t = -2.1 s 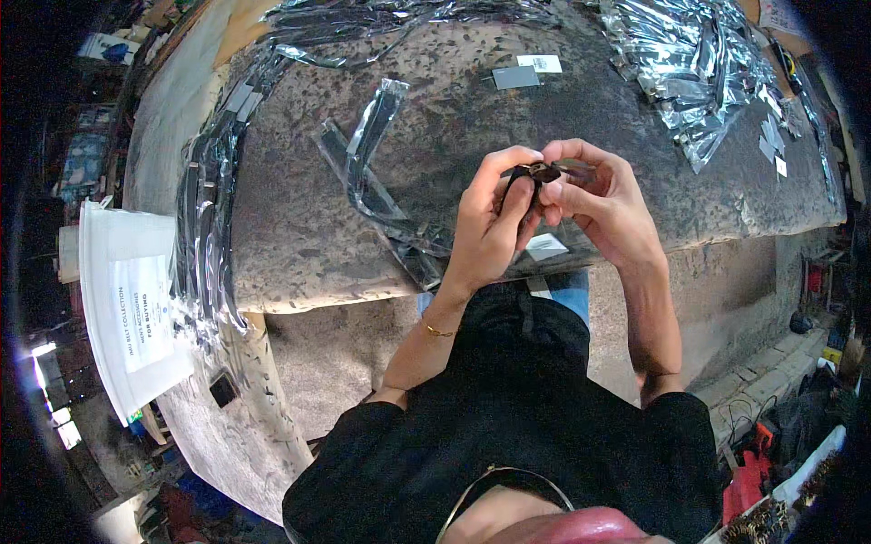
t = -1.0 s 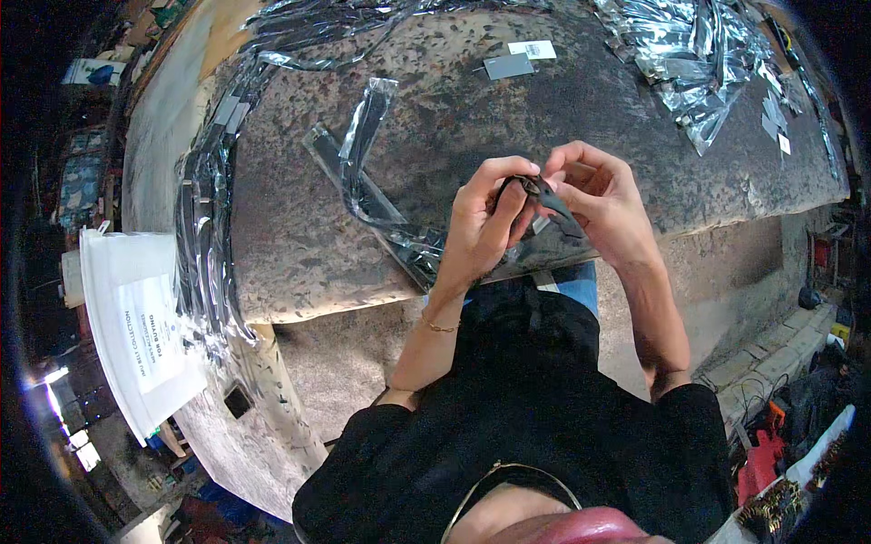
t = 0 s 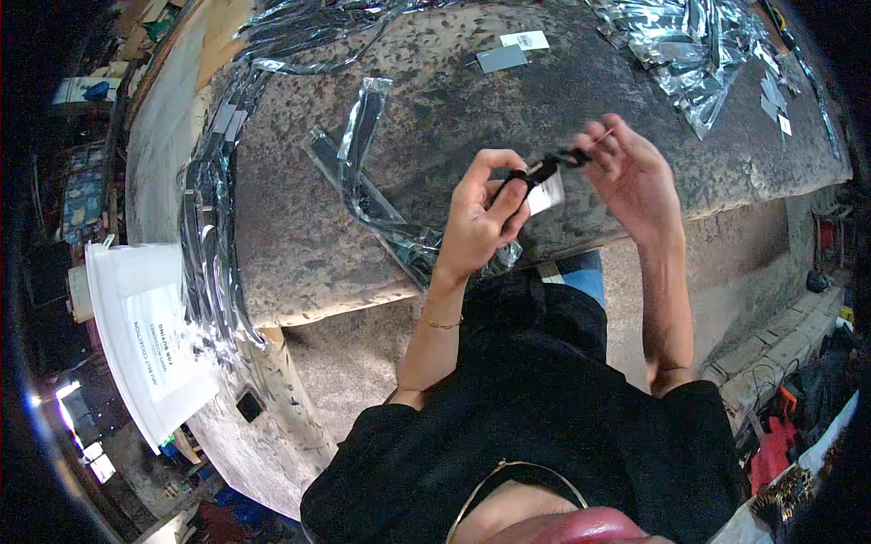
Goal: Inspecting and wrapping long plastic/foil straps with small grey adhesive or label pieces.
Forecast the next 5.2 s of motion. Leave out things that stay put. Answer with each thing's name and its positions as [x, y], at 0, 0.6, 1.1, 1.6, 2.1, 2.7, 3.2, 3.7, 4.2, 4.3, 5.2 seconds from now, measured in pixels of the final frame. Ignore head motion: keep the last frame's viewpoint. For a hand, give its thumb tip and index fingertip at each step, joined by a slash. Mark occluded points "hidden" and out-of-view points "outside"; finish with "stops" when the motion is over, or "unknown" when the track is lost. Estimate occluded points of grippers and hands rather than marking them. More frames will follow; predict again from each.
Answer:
pair of black straps in clear plastic sleeves: [419, 248] [425, 246] [426, 248] [428, 251] [434, 249] [437, 252] [428, 247] [430, 245] [436, 240] [443, 241] [447, 242]
small grey label tag: [546, 194] [580, 199] [565, 212] [559, 192] [566, 198] [588, 219] [599, 171] [581, 194] [592, 185] [613, 194] [595, 256]
left hand: [526, 184]/[527, 173] [529, 180]/[530, 167] [538, 194]/[532, 173] [531, 184]/[521, 167] [541, 191]/[531, 171] [568, 198]/[557, 172] [563, 236]/[564, 159] [565, 232]/[557, 162] [599, 210]/[606, 151] [620, 217]/[629, 158] [577, 252]/[575, 230]
right hand: [620, 127]/[602, 127] [589, 147]/[581, 150] [606, 152]/[599, 149] [562, 204]/[569, 172] [565, 201]/[571, 186] [593, 204]/[588, 174] [630, 168]/[629, 172] [611, 182]/[619, 184] [613, 198]/[623, 203] [626, 201]/[639, 198] [619, 256]/[614, 247]

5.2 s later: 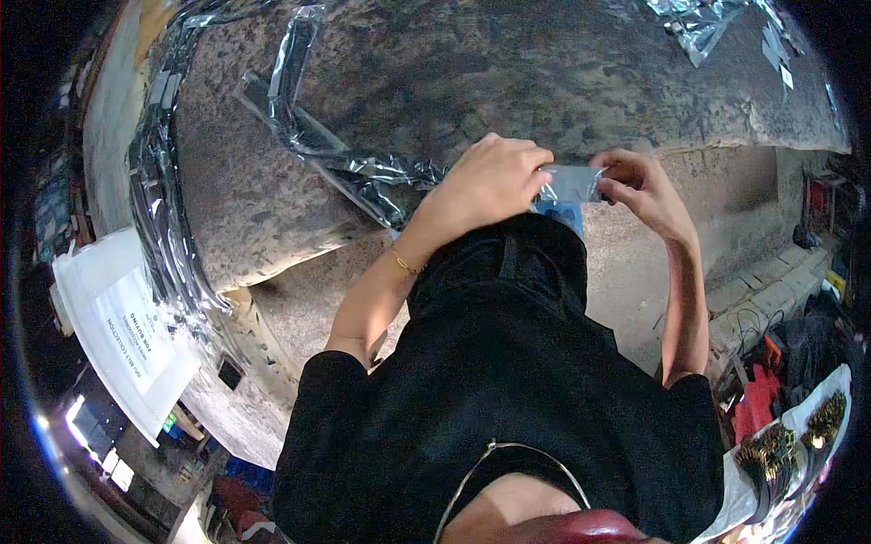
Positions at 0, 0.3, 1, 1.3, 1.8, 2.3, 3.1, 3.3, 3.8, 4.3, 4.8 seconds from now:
small grey label tag: [572, 184] [570, 192] [582, 189] [578, 184] [558, 161] [539, 157] [543, 131] [538, 133] [538, 115] [557, 63] outside
left hand: [549, 179]/[547, 154] [528, 192]/[528, 178] [581, 189]/[569, 179] [582, 187]/[576, 177] [576, 163]/[581, 160] [564, 121]/[571, 143] [573, 115]/[561, 126] [571, 120]/[564, 125] [571, 114]/[571, 111] [576, 130]/[573, 129] [591, 100]/[598, 87]
right hand: [600, 185]/[593, 174] [604, 192]/[595, 175] [613, 190]/[616, 183] [607, 183]/[602, 169] [615, 185]/[604, 166] [577, 138]/[584, 126] [599, 110]/[598, 106] [606, 102]/[607, 103] [595, 108]/[591, 93] [648, 84]/[634, 75] [656, 73]/[649, 61]

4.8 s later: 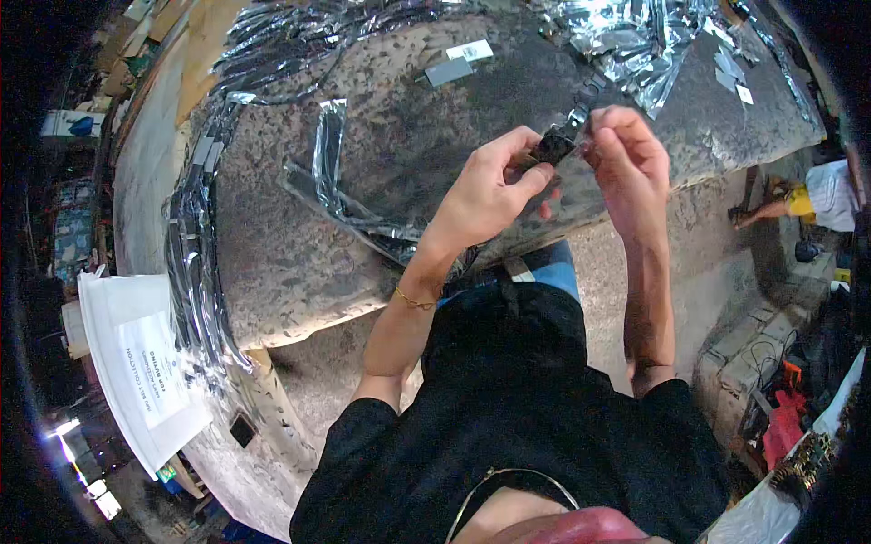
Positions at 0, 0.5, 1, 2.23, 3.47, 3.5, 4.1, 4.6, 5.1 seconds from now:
pair of black straps in clear plastic sleeves: [406, 239] [461, 145] outside outside outside outside outside outside [204, 26]
small grey label tag: [517, 80] outside hidden hidden hidden hidden hidden hidden hidden
left hand: [549, 169]/[555, 158] [547, 19]/[539, 4] unknown
right hand: [593, 134]/[587, 126] outside unknown

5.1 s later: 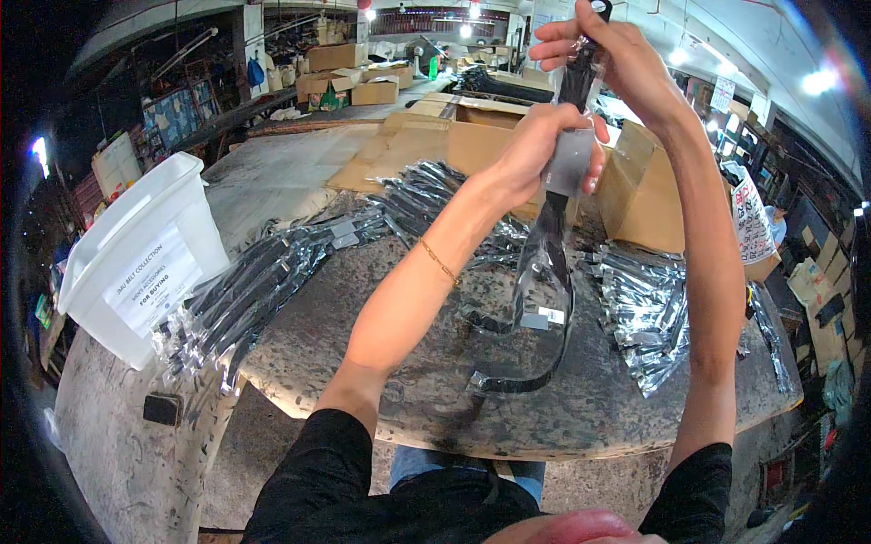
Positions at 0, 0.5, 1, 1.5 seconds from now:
pair of black straps in clear plastic sleeves: [550, 238] [541, 181] [485, 188] [287, 240]
small grey label tag: [569, 160] [564, 56] [480, 44] [350, 196]
left hand: [588, 116]/[602, 145] [541, 245]/[559, 199] [447, 385]/[465, 372] [195, 305]/[189, 288]
right hand: outside/[548, 39] outside outside [386, 165]/[387, 172]

